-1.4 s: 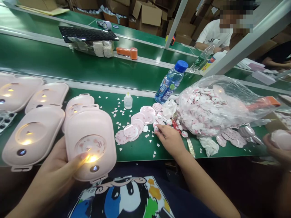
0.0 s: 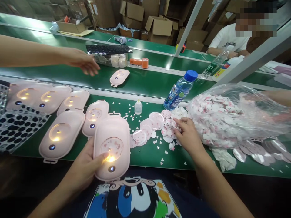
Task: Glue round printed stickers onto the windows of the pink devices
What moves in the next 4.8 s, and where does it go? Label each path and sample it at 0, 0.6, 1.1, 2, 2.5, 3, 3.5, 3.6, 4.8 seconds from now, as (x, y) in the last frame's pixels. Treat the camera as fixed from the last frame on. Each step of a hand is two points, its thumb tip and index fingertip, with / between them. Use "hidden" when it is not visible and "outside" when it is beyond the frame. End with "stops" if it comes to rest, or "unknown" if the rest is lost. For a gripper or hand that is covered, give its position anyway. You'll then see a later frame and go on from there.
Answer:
pink device with lit window: (112, 147) (113, 148) (109, 150) (108, 151) (104, 151) (103, 146) (112, 140) (109, 138) (116, 136)
small glue bottle with yellow nozzle: (138, 107) (138, 107) (138, 107) (138, 107) (138, 107) (138, 107) (137, 107) (137, 103) (144, 143)
white cartoon cat sticker: (175, 125) (163, 138) (156, 147) (160, 149) (161, 131) (171, 138) hidden hidden hidden
left hand: (115, 150)/(109, 134) (115, 150)/(109, 133) (111, 154)/(105, 137) (109, 154)/(104, 138) (104, 153)/(101, 135) (103, 148)/(99, 131) (110, 140)/(110, 126) (107, 139)/(106, 124) (117, 151)/(115, 125)
right hand: (174, 129)/(172, 120) (163, 140)/(164, 142) (156, 155)/(157, 140) (159, 154)/(160, 144) (162, 130)/(157, 127) (170, 138)/(167, 136) (138, 114)/(139, 101) (135, 109)/(134, 100) (160, 142)/(142, 137)

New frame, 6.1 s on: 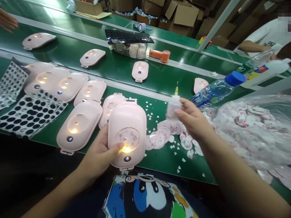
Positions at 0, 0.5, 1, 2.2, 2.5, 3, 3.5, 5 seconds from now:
pink device with lit window: (127, 135) (126, 132) (129, 133) (149, 149) (149, 150) (148, 146) (146, 147) (111, 116)
small glue bottle with yellow nozzle: (174, 107) (159, 106) stops
white cartoon cat sticker: hidden hidden (192, 146) (149, 158) (149, 159) (147, 161) (145, 157) (108, 112)
left hand: (126, 138)/(120, 121) (132, 134)/(125, 118) (138, 141)/(130, 122) (145, 168)/(140, 133) (147, 169)/(141, 133) (151, 169)/(143, 143) (151, 165)/(142, 136) (111, 111)/(108, 101)
right hand: (174, 109)/(171, 101) (190, 139)/(189, 138) (193, 147)/(191, 142) (156, 161)/(170, 128) (158, 161)/(172, 128) (156, 168)/(174, 131) (153, 164)/(170, 130) (182, 156)/(181, 137)

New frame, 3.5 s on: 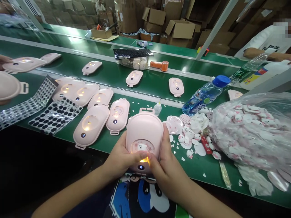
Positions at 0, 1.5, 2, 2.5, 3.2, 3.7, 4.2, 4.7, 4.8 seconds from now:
pink device with lit window: (145, 142) (116, 113) (187, 57) (177, 90) stops
pink device with lit window: (134, 78) (134, 78) (134, 78) (162, 69) (132, 122) (147, 132) (148, 134) (151, 135) (151, 136)
small glue bottle with yellow nozzle: (157, 109) (157, 109) (157, 109) (157, 109) (165, 114) (178, 150) (180, 153) (179, 155) (180, 155)
white cartoon cat sticker: (143, 148) (114, 111) hidden hidden hidden hidden hidden hidden hidden
left hand: (146, 153)/(141, 131) (116, 110)/(114, 103) (169, 74)/(167, 73) (156, 70)/(154, 71) (131, 121)/(131, 111) (143, 139)/(143, 123) (146, 147)/(146, 126) stops
right hand: (149, 154)/(165, 126) (178, 151)/(177, 135) unknown

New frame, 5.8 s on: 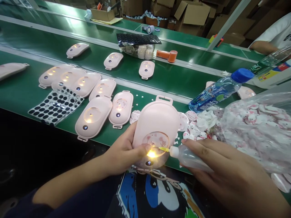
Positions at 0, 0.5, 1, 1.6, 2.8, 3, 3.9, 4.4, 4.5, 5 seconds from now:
pink device with lit window: (156, 134) (153, 132) (149, 129) (141, 133) (172, 134) (173, 136) (132, 120) (145, 126) (145, 128) (156, 137)
small glue bottle with yellow nozzle: (190, 157) (186, 152) (195, 139) (161, 108) hidden hidden (160, 104) (160, 104) (160, 104) hidden
white cartoon cat sticker: hidden hidden hidden hidden hidden hidden hidden (175, 134) (176, 131) (164, 134)
left hand: (154, 145)/(154, 125) (151, 140)/(150, 122) (145, 141)/(149, 118) (127, 149)/(137, 112) (179, 170)/(163, 123) (180, 169)/(165, 124) (126, 134)/(129, 109) (138, 137)/(137, 109) (140, 137)/(138, 108) (152, 141)/(153, 122)
right hand: (196, 157)/(184, 145) (191, 154)/(180, 142) (189, 145)/(189, 129) (155, 112)/(157, 100) (185, 175)/(180, 180) (189, 171)/(190, 178) (236, 117)/(241, 101) (176, 135)/(174, 135) (178, 134)/(177, 135) (172, 139)/(164, 130)

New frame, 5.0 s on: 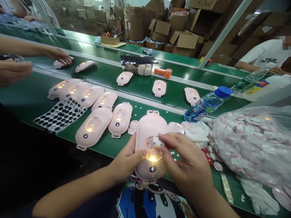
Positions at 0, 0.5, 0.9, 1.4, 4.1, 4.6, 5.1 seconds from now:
pink device with lit window: (151, 145) (151, 147) (150, 149) (151, 149) (194, 93) stops
pink device with lit window: (124, 78) (124, 78) (124, 78) (124, 78) hidden hidden (133, 142)
white cartoon cat sticker: (157, 142) (152, 146) (150, 149) (152, 152) hidden hidden hidden
left hand: (147, 148)/(149, 131) (145, 156)/(147, 131) (145, 159)/(147, 133) (144, 165)/(142, 129) unknown
right hand: (164, 146)/(157, 138) (159, 158)/(152, 151) (156, 159)/(149, 154) (162, 159)/(179, 129) (179, 165)/(177, 153) (163, 146)/(162, 140) (179, 148)/(176, 140)

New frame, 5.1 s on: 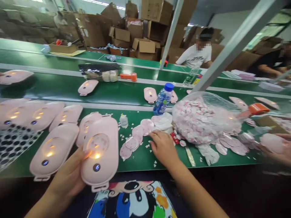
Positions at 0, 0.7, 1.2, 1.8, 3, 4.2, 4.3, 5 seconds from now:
pink device with lit window: (100, 151) (100, 154) (111, 152) (105, 153) (96, 156) (103, 164) (102, 164) hidden
small glue bottle with yellow nozzle: (124, 121) (124, 121) (124, 121) (124, 121) (131, 155) (139, 172) (138, 173) (124, 119)
left hand: (93, 147)/(92, 136) (97, 156)/(96, 137) (108, 166)/(104, 136) (104, 154)/(98, 136) (97, 171)/(95, 144) (102, 182)/(101, 150) (102, 182)/(100, 149) unknown
right hand: (151, 142)/(148, 136) (134, 141)/(130, 143) (125, 152)/(126, 156) (148, 138)/(148, 135) (140, 154)/(131, 148) (151, 163)/(139, 166) (150, 164)/(138, 166) (124, 122)/(125, 115)

